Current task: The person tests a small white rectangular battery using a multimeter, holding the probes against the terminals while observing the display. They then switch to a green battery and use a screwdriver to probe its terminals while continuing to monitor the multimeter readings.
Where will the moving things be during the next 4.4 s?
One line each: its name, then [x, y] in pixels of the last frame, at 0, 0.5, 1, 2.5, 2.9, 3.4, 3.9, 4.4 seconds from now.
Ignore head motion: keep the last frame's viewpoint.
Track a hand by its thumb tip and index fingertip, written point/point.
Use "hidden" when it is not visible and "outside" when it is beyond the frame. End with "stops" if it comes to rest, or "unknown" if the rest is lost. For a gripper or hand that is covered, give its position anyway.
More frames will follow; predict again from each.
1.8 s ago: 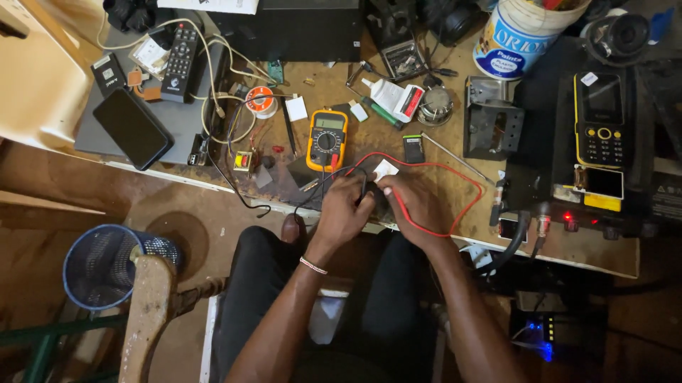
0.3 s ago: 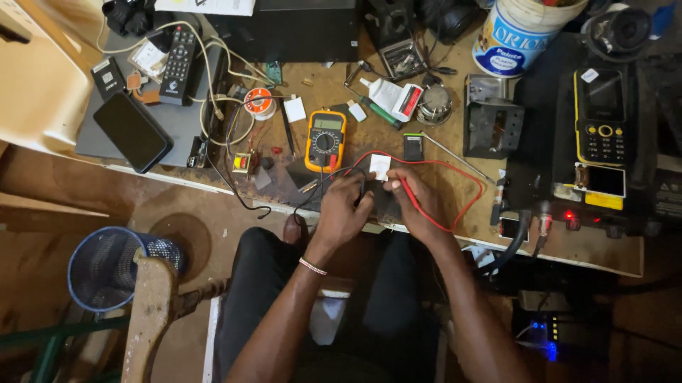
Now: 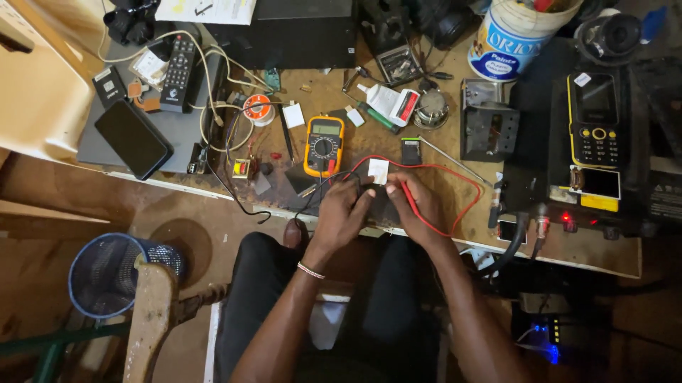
white rectangular battery-like module: [377, 170] [377, 170] [377, 170] [377, 170] [373, 173] [370, 173] [369, 194] [375, 198]
red multimeter probe: [409, 197] [411, 210] [392, 215] [425, 206] [425, 197] [421, 198] [422, 204] [410, 197]
black multimeter probe: [357, 188] [342, 176] [358, 201] [419, 184] [415, 189] [413, 196] [416, 198] [404, 197]
left hand: [371, 192]/[368, 200] [344, 181]/[364, 172] [369, 208]/[380, 182] [386, 223]/[392, 223] [383, 185]/[366, 168] [377, 186]/[364, 176] [369, 207]/[362, 187] [369, 205]/[368, 189]
right hand: [391, 186]/[388, 175] [386, 191]/[382, 189] [376, 201]/[374, 183] [405, 176]/[409, 169] [402, 180]/[407, 171] [397, 187]/[402, 179] [397, 185]/[402, 180] [388, 190]/[389, 181]

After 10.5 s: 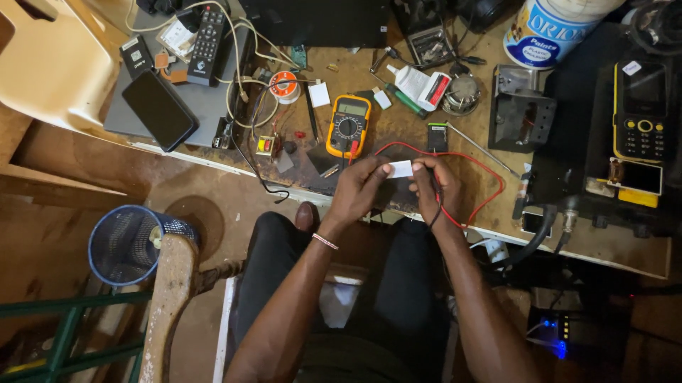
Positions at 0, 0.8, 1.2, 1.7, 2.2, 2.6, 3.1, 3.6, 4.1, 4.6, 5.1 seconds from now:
white rectangular battery-like module: [400, 169] [400, 178] [400, 173] [398, 169] [398, 169] [399, 168] [402, 171] [401, 170] [386, 137] [364, 84] [364, 84]
left hand: [389, 165]/[395, 163] [403, 181]/[404, 176] [404, 189]/[401, 159] [403, 184]/[395, 154] [405, 186]/[395, 160] [406, 189]/[395, 158] [389, 170]/[393, 171] [388, 170]/[390, 180] [376, 161]/[385, 162] [382, 167]/[388, 159] [385, 169]/[392, 162]

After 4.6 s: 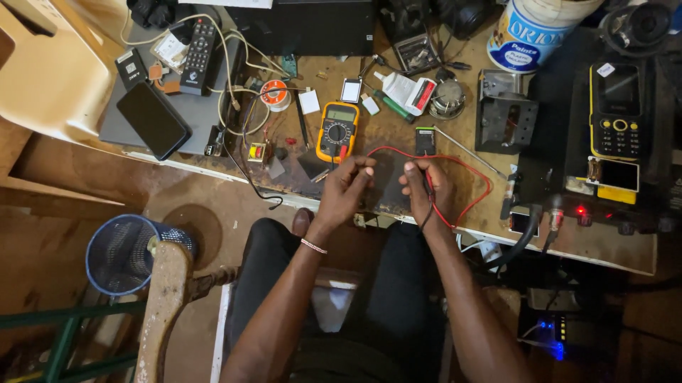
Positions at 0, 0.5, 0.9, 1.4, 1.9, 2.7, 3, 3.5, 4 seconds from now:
red multimeter probe: [429, 182] [428, 182] [430, 179] [436, 173] [434, 181] [434, 182] [431, 184] [415, 194] [422, 190]
black multimeter probe: [424, 183] [424, 183] [425, 181] [432, 173] [430, 179] [429, 180] [425, 182] [409, 189] [415, 186]
yellow multimeter: [337, 132] [337, 132] [337, 132] [339, 130] [323, 126] stops
small green and white battery: [370, 104] [370, 104] [370, 104] [370, 104] [370, 104] [384, 140] [390, 156] [388, 166] [392, 170]
left hand: [369, 170]/[375, 162] [372, 172]/[378, 165] [373, 172]/[376, 162] [361, 165]/[360, 147] [387, 152]/[386, 140] [392, 138]/[392, 128] [396, 161]/[388, 156] [386, 166]/[383, 176] [391, 164]/[390, 165]
right hand: [410, 164]/[406, 168] [407, 166]/[404, 166] [410, 163]/[411, 156] [423, 162]/[428, 147] [415, 163]/[415, 158] [415, 165]/[413, 160] [411, 167]/[408, 161] [387, 182]/[387, 164] [400, 171]/[395, 167]

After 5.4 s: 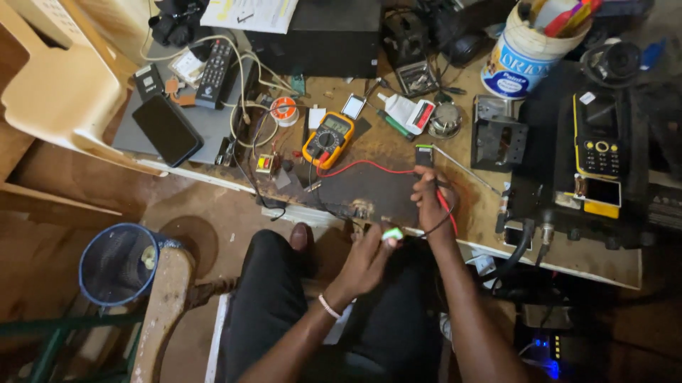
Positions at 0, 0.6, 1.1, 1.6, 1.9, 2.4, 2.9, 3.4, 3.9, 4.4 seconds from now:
red multimeter probe: [442, 198] [446, 185] [436, 187] [412, 169] [409, 174] [412, 163] stops
black multimeter probe: [436, 191] [420, 181] [417, 171] [397, 171] [389, 154] stops
small green and white battery: [392, 234] [393, 171] [400, 164] [401, 182] [381, 173] [379, 176] [377, 175] [379, 175] stops
long thin metal screwdriver: [468, 171] [468, 171] [468, 171] [468, 171] [468, 171] [468, 171] [449, 165] [445, 167] [445, 172] [494, 150]
left hand: [394, 239]/[391, 242] [389, 181]/[394, 173] [401, 170]/[392, 173] [400, 189]/[394, 180] [382, 176]/[378, 175] [382, 179]/[376, 179] [380, 179]/[375, 182] [383, 178]/[375, 179] stops
right hand: [428, 175]/[418, 172] [440, 171]/[420, 174] [421, 175]/[423, 162] [411, 177]/[415, 207] [397, 184]/[403, 203] [463, 176]/[448, 193] [458, 185]/[459, 172] [449, 186]/[458, 175] [445, 190]/[461, 174] [487, 171]/[502, 162]

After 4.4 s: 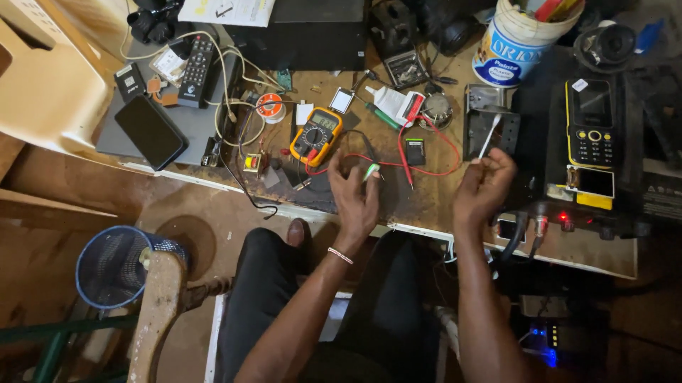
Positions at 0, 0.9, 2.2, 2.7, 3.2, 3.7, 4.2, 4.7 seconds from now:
small green and white battery: [372, 171] [394, 180] [394, 177] [380, 169] [386, 165] [386, 177] stops
long thin metal screwdriver: [487, 140] hidden hidden [460, 169] [451, 167] [443, 168] [442, 171] [441, 162]
left hand: [375, 173]/[367, 173] [386, 183]/[389, 165] [399, 184]/[397, 168] [380, 172]/[384, 170] [388, 169]/[393, 163] [393, 182]/[391, 173] [390, 185]/[389, 176] [392, 184]/[389, 180]
right hand: [480, 163]/[495, 153] [397, 179]/[400, 173] [402, 174]/[404, 166] [445, 167]/[433, 166] [436, 164]/[426, 164] [415, 167]/[405, 169] [417, 169]/[402, 173] [421, 163]/[404, 170]

